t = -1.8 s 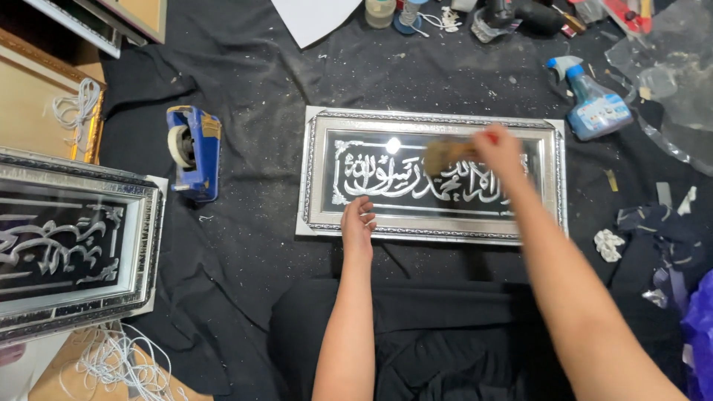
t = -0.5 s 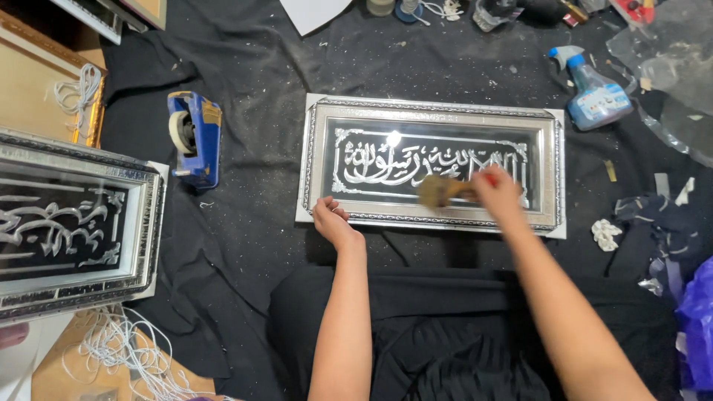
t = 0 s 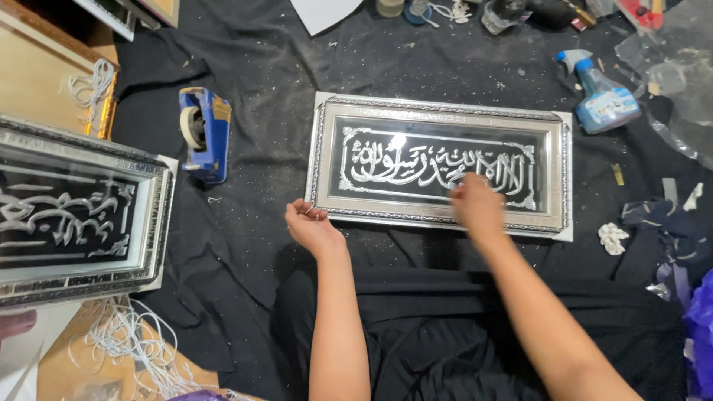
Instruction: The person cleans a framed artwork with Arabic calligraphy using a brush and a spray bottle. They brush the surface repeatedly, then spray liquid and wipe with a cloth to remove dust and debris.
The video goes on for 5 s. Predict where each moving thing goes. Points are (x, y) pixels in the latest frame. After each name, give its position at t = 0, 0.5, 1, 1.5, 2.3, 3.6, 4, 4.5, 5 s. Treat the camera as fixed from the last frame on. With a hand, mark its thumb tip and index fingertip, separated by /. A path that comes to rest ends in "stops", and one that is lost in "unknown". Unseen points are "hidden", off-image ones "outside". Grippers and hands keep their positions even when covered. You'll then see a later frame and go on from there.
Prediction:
paintbrush with red-tipped wooden handle: (457, 194) (366, 166) (345, 179) (361, 173) (352, 161) (381, 81) (375, 118) (600, 139) (551, 137)
left hand: (290, 206)/(300, 204) (277, 208)/(289, 206) (286, 201)/(297, 198) (287, 200)/(298, 197) (297, 194)/(307, 193) (309, 195)/(318, 192) stops
right hand: (457, 200)/(463, 193) (359, 158)/(366, 167) (345, 167)/(348, 172) (377, 151)/(379, 159) (345, 136)/(352, 144) (378, 90)/(380, 84) (389, 100)/(393, 106) (625, 135)/(620, 146) (579, 125)/(577, 133)

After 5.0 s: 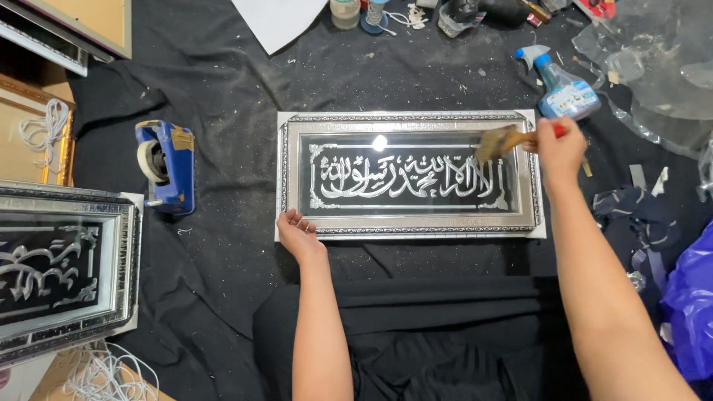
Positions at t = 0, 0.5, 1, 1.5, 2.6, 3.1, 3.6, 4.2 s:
paintbrush with red-tipped wooden handle: (518, 138) (522, 157) (539, 203) (395, 203) (550, 137) (335, 151) (383, 178) (369, 203)
left hand: (283, 216)/(292, 212) (283, 216)/(293, 212) (284, 218)/(293, 213) (280, 218)/(289, 215) (276, 222)/(283, 217) (279, 220)/(287, 218) (280, 220)/(289, 218) (277, 229)/(284, 225)
right hand: (543, 124)/(542, 132) (531, 152)/(536, 162) (547, 192)/(548, 196) (390, 201)/(395, 193) (563, 126)/(565, 127) (341, 149)/(345, 143) (405, 167)/(408, 165) (374, 200)/(377, 198)

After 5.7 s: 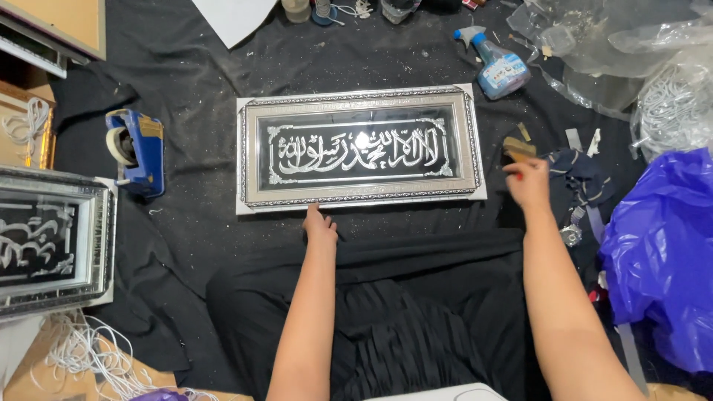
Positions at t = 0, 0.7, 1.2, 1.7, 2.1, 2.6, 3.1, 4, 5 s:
silver-framed Arabic calligraphy artwork: (359, 149) (357, 156) (345, 179) (341, 170) (339, 153) (338, 143) (351, 161) (355, 153) (356, 154)
paintbrush with red-tipped wooden handle: (521, 158) (500, 176) stops
left hand: (319, 203)/(308, 223) (310, 199)/(313, 207) (296, 214)/(302, 222) (299, 210)/(303, 218) (310, 215)/(299, 209) (176, 219)/(164, 214) (214, 204)/(216, 214) (241, 196)/(223, 201) (233, 173)/(235, 183)
right hand: (510, 174)/(507, 164) (482, 186)/(491, 187) (452, 183)/(462, 173) (380, 201)/(375, 180) (381, 179)/(375, 146) (378, 161)/(378, 134) (387, 203)/(384, 174) (415, 161)/(427, 140) (476, 63)/(496, 51)

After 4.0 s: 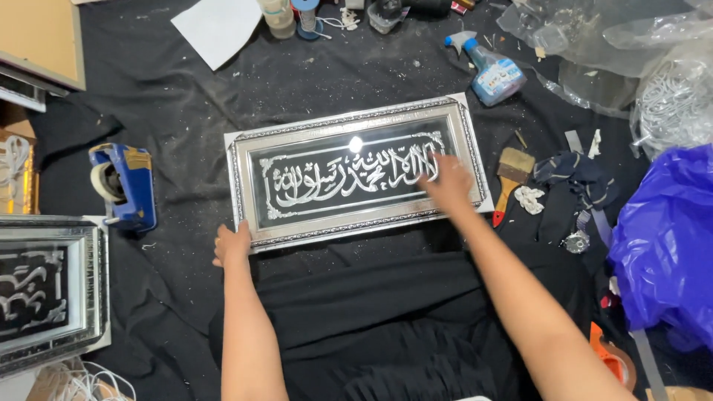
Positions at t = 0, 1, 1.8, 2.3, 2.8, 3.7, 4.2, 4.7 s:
blue spray bottle: (492, 72) (493, 71) (523, 149) (426, 212) (392, 222) (522, 130) (543, 96) (540, 95)
left hand: (242, 223)/(224, 229) (233, 200)/(235, 209) (227, 216)/(220, 214) (248, 222)/(245, 218) (276, 222)/(277, 217) (274, 222)/(280, 217) (273, 220)/(278, 217) (266, 220)/(272, 216)
right hand: (419, 176)/(430, 154) (471, 68)/(492, 55) (553, 105)/(553, 110) (399, 180)/(415, 188) (365, 190)/(375, 197) (551, 95)/(563, 88) (544, 94)/(574, 72) (568, 171)/(578, 173)

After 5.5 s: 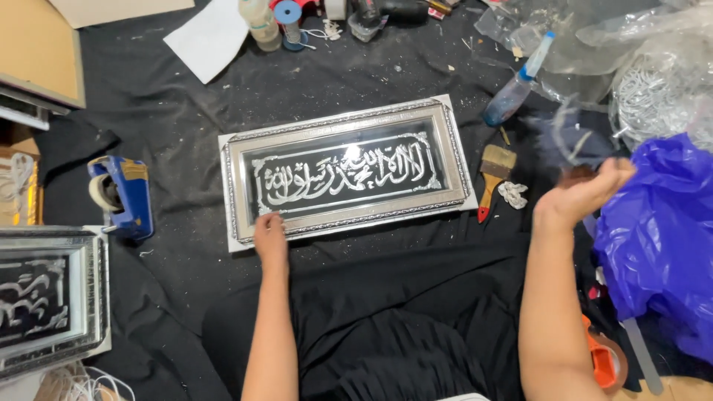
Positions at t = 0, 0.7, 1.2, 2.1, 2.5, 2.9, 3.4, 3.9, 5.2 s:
dark navy wiping cloth: (568, 143) (343, 233) (400, 172) (357, 173) (353, 178) (283, 207) (433, 178) (268, 212) (278, 179)
left hand: (276, 219)/(278, 215) (337, 239)/(337, 217) (266, 212)/(264, 201) (245, 226)/(235, 221) (248, 220)/(236, 220) (247, 220)/(234, 221) (236, 211)/(234, 219) (234, 212)/(236, 220) (227, 212)/(233, 218)
right hand: (612, 161)/(618, 156) (382, 225)/(382, 209) (417, 166)/(415, 155) (361, 187)/(357, 185) (352, 176)/(355, 184) (296, 217)/(286, 217) (442, 190)/(433, 184) (269, 221)/(265, 221) (268, 178)/(280, 189)

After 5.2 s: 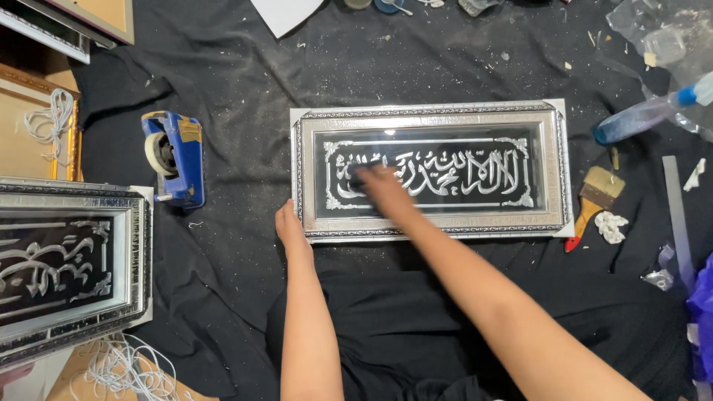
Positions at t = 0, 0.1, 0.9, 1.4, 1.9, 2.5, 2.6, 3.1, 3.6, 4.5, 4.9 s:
dark navy wiping cloth: (361, 174) (421, 166) (331, 153) (532, 133) (424, 139) (325, 178) (340, 204) (327, 161) (323, 151) (502, 133) (530, 130)
right hand: (346, 168)/(352, 180) (415, 157)/(419, 167) (332, 172)/(324, 152) (536, 152)/(535, 135) (423, 153)/(418, 138) (331, 192)/(318, 178) (334, 219)/(319, 208) (334, 178)/(319, 160) (333, 156)/(319, 149) (507, 145)/(501, 129) (522, 142)/(538, 128)

